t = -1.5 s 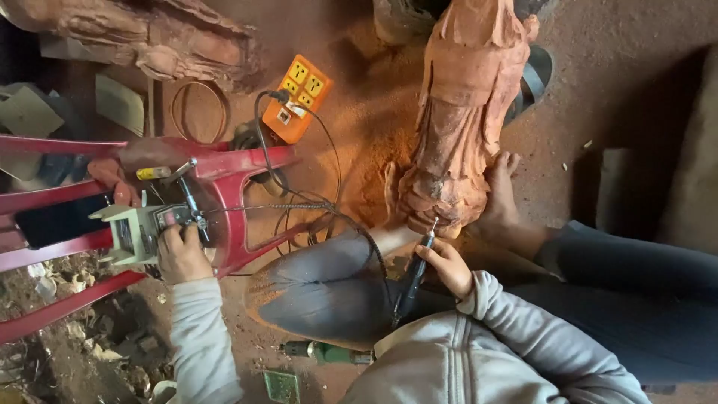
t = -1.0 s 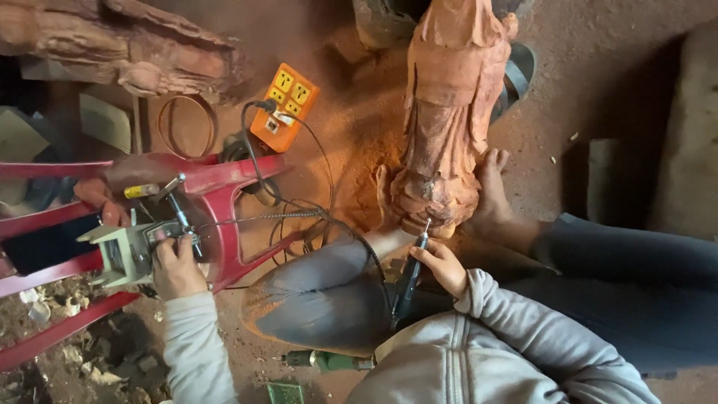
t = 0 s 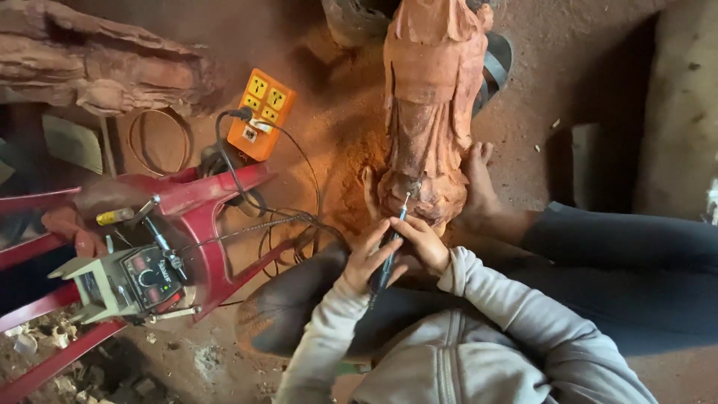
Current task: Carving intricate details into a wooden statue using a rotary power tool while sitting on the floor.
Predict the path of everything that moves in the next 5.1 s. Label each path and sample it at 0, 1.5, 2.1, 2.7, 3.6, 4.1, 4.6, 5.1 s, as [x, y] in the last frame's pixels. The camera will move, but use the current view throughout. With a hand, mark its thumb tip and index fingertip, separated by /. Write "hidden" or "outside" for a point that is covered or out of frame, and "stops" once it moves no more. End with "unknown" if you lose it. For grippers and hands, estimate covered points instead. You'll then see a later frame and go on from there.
black rotary carving tool: [387, 259] [406, 249] [405, 244] [405, 240] [405, 246] stops
left hand: [402, 255]/[401, 235] [419, 239]/[425, 224] [419, 232]/[423, 219] [417, 229]/[424, 218] [419, 233]/[423, 220] stops
right hand: [392, 218]/[387, 224] [407, 207]/[402, 223] [406, 203]/[398, 218] [410, 201]/[400, 216] [406, 204]/[401, 223] [410, 203]/[406, 223] stops

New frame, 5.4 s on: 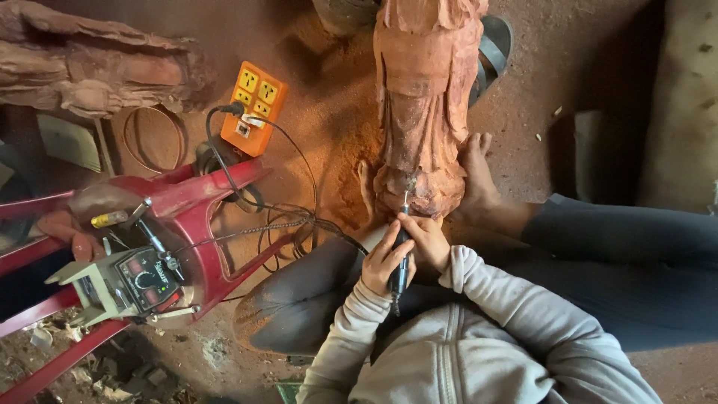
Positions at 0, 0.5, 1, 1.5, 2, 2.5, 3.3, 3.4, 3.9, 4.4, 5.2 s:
right hand: [401, 217]/[397, 235] [404, 213]/[401, 235] [405, 211]/[401, 230] [405, 217]/[400, 236] [404, 218]/[400, 237] [397, 213]/[395, 230] [407, 207]/[402, 223] [410, 206]/[402, 225] [407, 200]/[399, 223] [406, 207]/[397, 228] [405, 207]/[396, 230]

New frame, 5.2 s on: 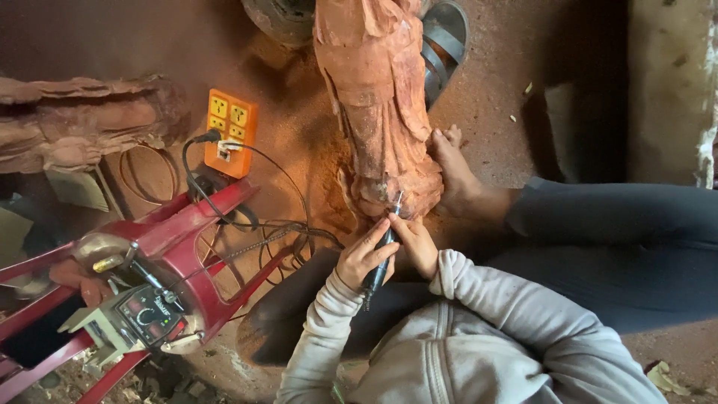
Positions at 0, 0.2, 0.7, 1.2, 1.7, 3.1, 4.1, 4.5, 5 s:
black rotary carving tool: [380, 257] [380, 259] [381, 271] [375, 273] [378, 270] [418, 245] [411, 240] stops
left hand: [394, 249]/[403, 241] [392, 248]/[399, 241] [391, 264]/[397, 254] [386, 266]/[390, 253] [387, 261]/[391, 250] [431, 242]/[430, 242] [424, 239]/[425, 237] [424, 239]/[424, 238] [424, 235]/[428, 234]
right hand: [390, 214]/[385, 236] [386, 216]/[380, 235] [384, 227]/[380, 240] [380, 228]/[376, 245] [384, 225]/[379, 243] [412, 201]/[416, 215] [405, 190]/[420, 214] [401, 191]/[416, 215] [405, 189]/[422, 212]

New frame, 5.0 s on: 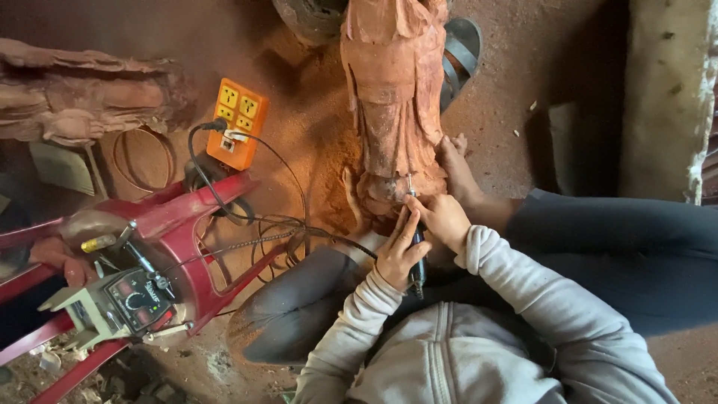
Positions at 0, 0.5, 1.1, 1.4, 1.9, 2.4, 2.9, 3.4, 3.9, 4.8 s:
black rotary carving tool: [415, 244] [413, 244] [411, 244] [414, 244] [411, 245] [401, 216] [399, 215] [407, 220] [412, 219] [425, 204]
left hand: [430, 240]/[433, 239] [430, 245]/[429, 242] [431, 244]/[428, 242] [430, 240]/[429, 241] [428, 245]/[428, 244] [419, 219]/[419, 213] [415, 218]/[416, 215] [428, 216]/[420, 218] [431, 213]/[429, 212] [439, 202]/[436, 203]
right hand: [408, 195]/[423, 219] [406, 195]/[423, 221] [405, 197]/[417, 221] [408, 195]/[421, 220] [403, 200]/[415, 222] [399, 176]/[406, 191] [394, 174]/[403, 190] [402, 176]/[409, 193] [406, 173]/[413, 195] [416, 157]/[422, 174]

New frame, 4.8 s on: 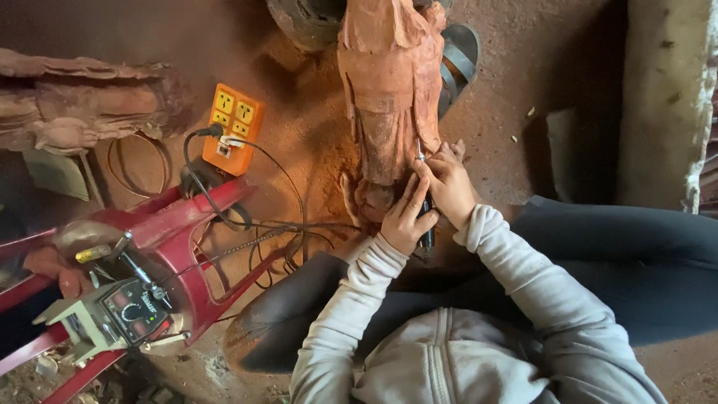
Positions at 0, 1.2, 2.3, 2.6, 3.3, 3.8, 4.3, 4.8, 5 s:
black rotary carving tool: [424, 208] [425, 208] [425, 208] [428, 217] [409, 278] [379, 279] [361, 262] [359, 258] [359, 256]
left hand: [438, 205]/[435, 207] [442, 205]/[437, 206] [443, 207]/[440, 207] [441, 213]/[438, 215] [426, 275]/[424, 281] [399, 276]/[398, 263] [377, 259]/[383, 252] stops
right hand: [415, 160]/[421, 177] [415, 163]/[422, 177] [413, 165]/[422, 180] [413, 172]/[422, 183] [403, 231]/[406, 247] [381, 233]/[379, 248] [379, 220]/[376, 241] [376, 212]/[374, 237] [374, 214]/[371, 235]

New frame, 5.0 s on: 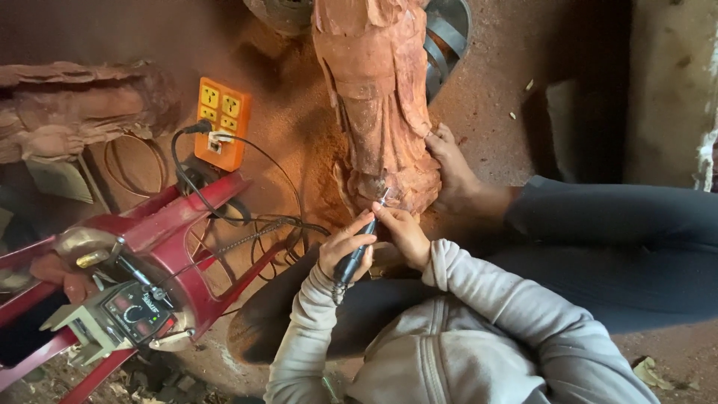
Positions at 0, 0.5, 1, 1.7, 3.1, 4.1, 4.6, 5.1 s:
black rotary carving tool: [357, 246] [355, 244] [355, 245] [357, 245] [379, 249] stops
left hand: [372, 245]/[379, 237] [370, 241]/[378, 235] [370, 243]/[380, 236] [372, 244]/[381, 237] [390, 238]/[393, 232] stops

